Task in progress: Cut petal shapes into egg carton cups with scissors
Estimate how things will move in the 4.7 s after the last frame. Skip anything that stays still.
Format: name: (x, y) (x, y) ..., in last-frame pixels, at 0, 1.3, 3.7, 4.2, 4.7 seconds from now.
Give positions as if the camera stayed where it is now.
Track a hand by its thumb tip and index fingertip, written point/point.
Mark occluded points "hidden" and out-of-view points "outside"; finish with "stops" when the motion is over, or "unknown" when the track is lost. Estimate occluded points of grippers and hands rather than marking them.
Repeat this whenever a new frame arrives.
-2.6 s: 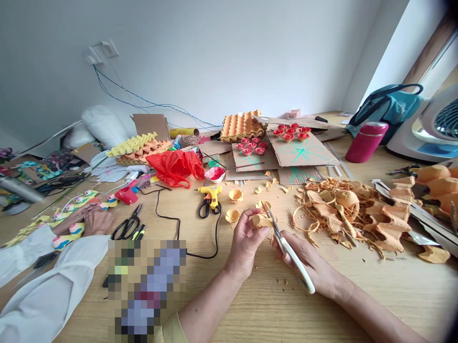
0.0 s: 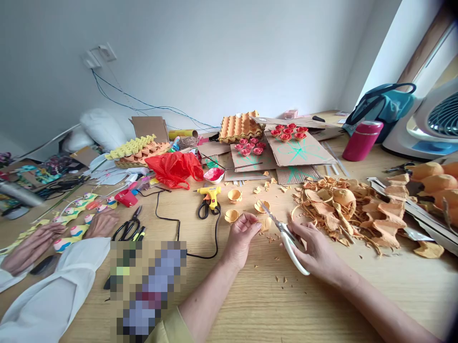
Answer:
white-handled scissors: (286, 236) (283, 242) hidden hidden (298, 212)
orange egg carton cup: (263, 222) (267, 228) (263, 231) (264, 231) (258, 233)
left hand: (262, 224)/(256, 222) (265, 225)/(267, 224) (263, 226)/(260, 230) (264, 224)/(265, 229) (274, 240)/(267, 235)

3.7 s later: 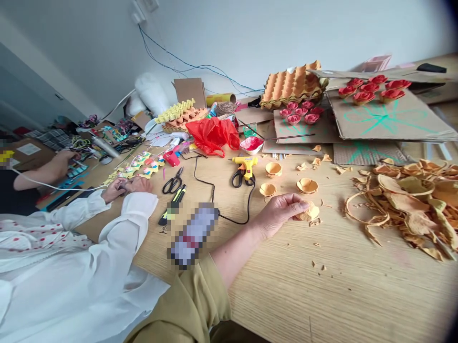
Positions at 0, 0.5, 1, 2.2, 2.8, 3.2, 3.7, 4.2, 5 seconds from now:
white-handled scissors: hidden hidden (368, 199) (331, 227) (332, 231) (332, 231) (333, 232) (334, 231) (329, 229)
orange egg carton cup: (307, 211) (308, 211) (300, 211) (299, 191) (302, 195) (303, 196) (303, 197) (302, 195) (300, 194)
left hand: (310, 205)/(302, 209) (312, 204)/(309, 210) (322, 223)/(311, 216) (305, 200)/(298, 198) (316, 206)/(309, 202) (320, 208)/(314, 206) (318, 207)/(313, 205) (311, 204)/(306, 204) (307, 202)/(304, 201)

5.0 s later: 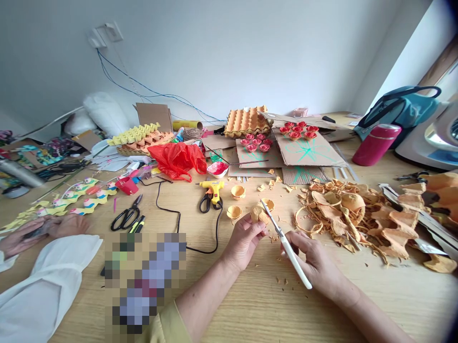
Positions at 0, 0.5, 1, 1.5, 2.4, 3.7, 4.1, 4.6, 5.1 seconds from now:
white-handled scissors: (286, 244) (306, 220) (304, 220) (290, 240) (284, 243) (286, 245) (286, 246) (286, 245) (296, 245)
orange egg carton cup: (260, 216) (274, 227) (271, 231) (262, 226) (263, 221) (265, 224) (264, 225) (261, 227) (269, 233)
left hand: (265, 223)/(264, 221) (285, 240)/(285, 231) (273, 231)/(270, 226) (263, 220)/(259, 219) (269, 224)/(268, 221) (270, 227)/(270, 225) (269, 229)/(270, 229) (266, 228)/(268, 227) (269, 232)/(272, 220)
right hand: (279, 248)/(288, 259) (284, 239)/(289, 230) (288, 234)/(289, 229) (283, 242)/(289, 250) (280, 248)/(287, 251) (283, 252)/(292, 256) (284, 255)/(291, 256) (284, 251)/(293, 257) (291, 241)/(288, 261)

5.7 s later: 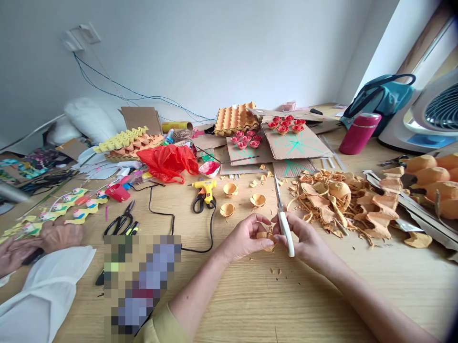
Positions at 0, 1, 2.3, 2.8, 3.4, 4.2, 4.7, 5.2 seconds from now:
white-handled scissors: (283, 217) (287, 220) (279, 238) (279, 239) (279, 239) (281, 229) (294, 211) (292, 211)
orange egg carton cup: (266, 239) (258, 218) (251, 213) (251, 214) (249, 212) (252, 210) (263, 221) (263, 222)
left hand: (276, 245)/(270, 226) (266, 226)/(259, 205) (261, 220)/(252, 205) (262, 221)/(253, 206) (259, 219)/(249, 204) (256, 217)/(249, 200) (271, 226)/(260, 214) (270, 226)/(257, 219)
right hand: (271, 237)/(274, 229) (275, 232)/(279, 231) (269, 242)/(272, 248) (270, 243)/(277, 250) (271, 243)/(276, 250) (271, 236)/(275, 240) (275, 228)/(280, 221) (273, 228)/(279, 220)

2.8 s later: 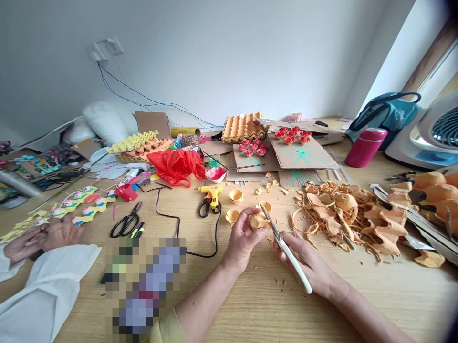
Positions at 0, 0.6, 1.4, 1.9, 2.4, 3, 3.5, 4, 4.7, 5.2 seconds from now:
white-handled scissors: (285, 248) (285, 248) (287, 238) (301, 220) (299, 220) (290, 235) (284, 233) (284, 233) (290, 233) (289, 234)
orange egg carton cup: (258, 221) (256, 218) (259, 216) (269, 228) (269, 230) (261, 225) (257, 223) stops
left hand: (269, 228)/(260, 213) (266, 226)/(256, 211) (264, 224)/(256, 207) (278, 234)/(267, 221) (277, 234)/(264, 226) (266, 226)/(257, 220) (261, 223)/(253, 219) stops
right hand: (276, 252)/(282, 259) (278, 251)/(281, 259) (277, 244)/(280, 249) (282, 236)/(286, 230) (279, 237)/(286, 229) (288, 239)/(300, 246) (285, 241)/(289, 236) (288, 238)/(290, 237) (287, 236)/(296, 241) (286, 237)/(301, 249)

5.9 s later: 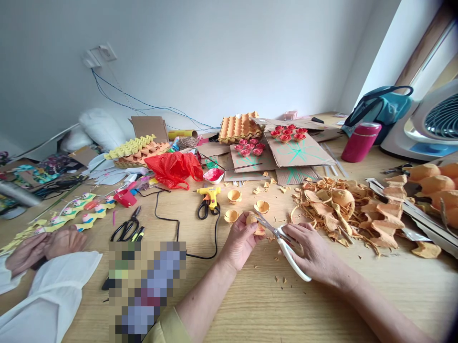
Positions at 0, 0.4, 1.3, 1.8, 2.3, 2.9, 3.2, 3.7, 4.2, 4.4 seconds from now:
orange egg carton cup: (255, 224) (256, 224) (257, 224) (256, 225) (257, 223) (264, 228) (265, 229) (267, 230) (265, 229) (262, 227)
left hand: (258, 224)/(253, 217) (258, 224)/(253, 218) (262, 226)/(255, 219) (254, 217)/(253, 223) (257, 220)/(253, 217) (264, 224)/(263, 222) (266, 227)/(266, 225) stops
right hand: (279, 246)/(284, 248) (280, 247)/(285, 250) (280, 243)/(288, 252) (276, 247)/(289, 257) (279, 242)/(288, 249) (279, 245)/(283, 245) (279, 247)/(282, 245) (279, 249)/(284, 250) (281, 250)/(288, 254) (281, 250)/(290, 253)

